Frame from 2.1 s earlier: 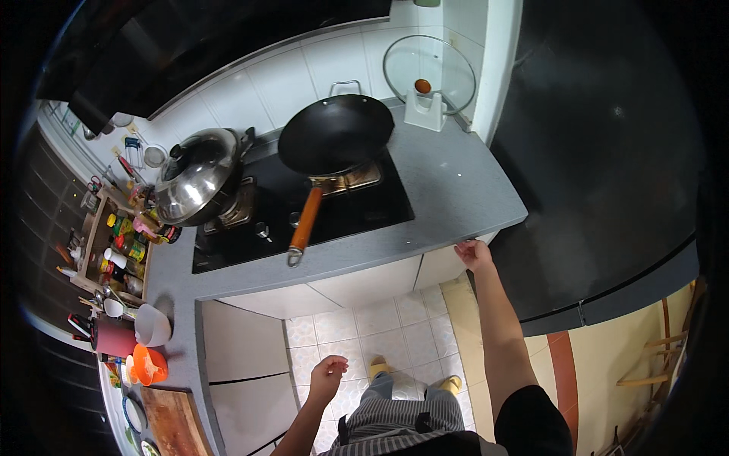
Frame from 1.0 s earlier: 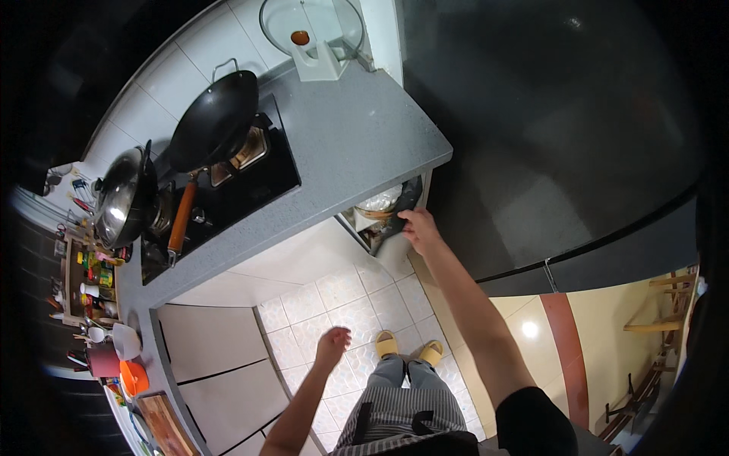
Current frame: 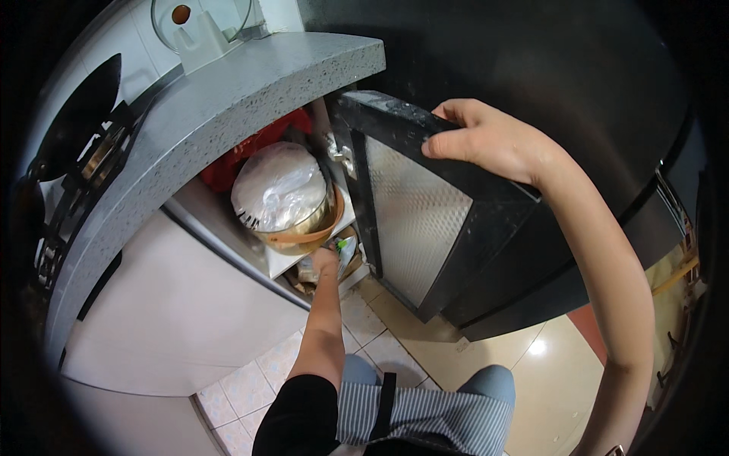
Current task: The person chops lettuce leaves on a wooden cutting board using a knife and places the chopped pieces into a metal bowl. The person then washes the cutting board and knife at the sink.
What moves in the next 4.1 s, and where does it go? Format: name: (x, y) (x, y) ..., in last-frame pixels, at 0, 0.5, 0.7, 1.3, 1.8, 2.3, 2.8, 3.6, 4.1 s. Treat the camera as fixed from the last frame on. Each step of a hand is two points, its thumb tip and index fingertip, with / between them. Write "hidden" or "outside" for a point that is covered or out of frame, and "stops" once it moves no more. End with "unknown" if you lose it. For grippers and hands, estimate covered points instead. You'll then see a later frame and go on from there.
cabinet door: (419, 211) (419, 205) (416, 207) (322, 259) (299, 252) (299, 252) hidden hidden hidden
white plastic bag: (310, 269) (333, 267) (338, 298) (132, 400) hidden hidden hidden hidden hidden
left hand: (333, 245)/(315, 246) (339, 300)/(336, 295) (329, 336)/(327, 332) outside unknown
right hand: (425, 146)/(433, 134) (431, 138)/(437, 108) (426, 157)/(427, 145) (274, 246)/(318, 246) unknown

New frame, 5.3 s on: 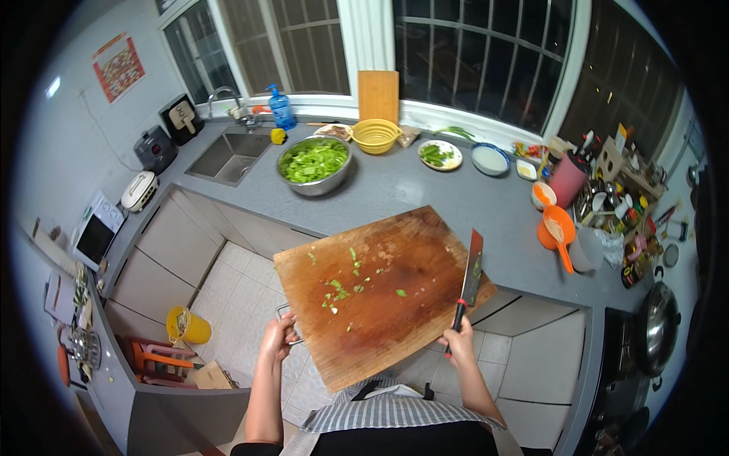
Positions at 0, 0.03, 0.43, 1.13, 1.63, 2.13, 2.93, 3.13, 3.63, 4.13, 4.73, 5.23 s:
wooden cutting board: (382, 294) (371, 297) (226, 295) (182, 200) (220, 186) (234, 191) stops
cleaver with red and black handle: (469, 279) (461, 280) (279, 238) (212, 152) (241, 146) (228, 150) (224, 133) (224, 133) (224, 133) (234, 147) (228, 141) (219, 134)
white dish sponge: hidden hidden (239, 109) (239, 109) (239, 109) (239, 109) (239, 109) (239, 109) (239, 109) (246, 112) (232, 115) (262, 147)
left hand: (291, 317)/(295, 314) (283, 322)/(287, 318) (164, 343)/(164, 339) (139, 222)/(142, 222) (181, 185)/(181, 185) (194, 199)/(197, 203) (227, 143)/(233, 145) (237, 144)/(243, 145) (228, 143)/(234, 142) (240, 175)/(238, 173) (237, 163)/(237, 165) (215, 162)/(218, 159)
right hand: (442, 333)/(448, 323) (436, 336)/(443, 326) (291, 303)/(293, 292) (223, 188)/(224, 183) (251, 176)/(253, 171) (240, 178)/(247, 176) (262, 133)/(264, 124) (248, 144)/(254, 138) (225, 145)/(226, 147) (241, 115)/(246, 110) (231, 128)/(229, 118) (262, 152)/(262, 147)

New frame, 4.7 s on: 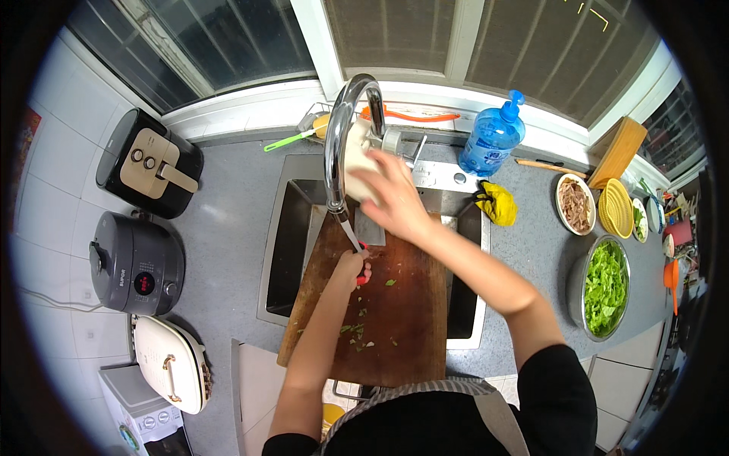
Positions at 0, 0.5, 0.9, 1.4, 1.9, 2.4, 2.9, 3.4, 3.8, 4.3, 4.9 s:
cleaver with red and black handle: (369, 236) (376, 253) (374, 242) (346, 240) (250, 241) (250, 253) stops
chrome gooseneck faucet: (351, 114) (351, 114) (351, 114) (351, 114) (351, 114) (351, 114) (349, 120) (348, 134) stops
white dish sponge: (359, 162) (406, 199) (405, 211) (413, 221) (335, 239) (376, 248) (343, 240) (372, 266) (360, 368) (320, 336) (365, 278)
left hand: (367, 251)/(367, 253) (346, 288)/(346, 276) (341, 287)/(345, 271) (315, 292)/(315, 276) (254, 281)/(247, 268) (372, 214)/(375, 208) (348, 191)/(351, 190) (350, 206)/(360, 226) (343, 239)/(345, 212) (276, 273)/(276, 240) (261, 362)/(260, 345)
right hand: (368, 200)/(353, 173) (410, 211)/(404, 198) (412, 223)/(405, 211) (415, 221)/(409, 213) (331, 226)/(331, 227) (373, 227)/(365, 229) (336, 213)/(323, 215) (359, 253)/(355, 246) (380, 365)/(365, 365) (337, 335)/(324, 329) (364, 273)/(360, 262)

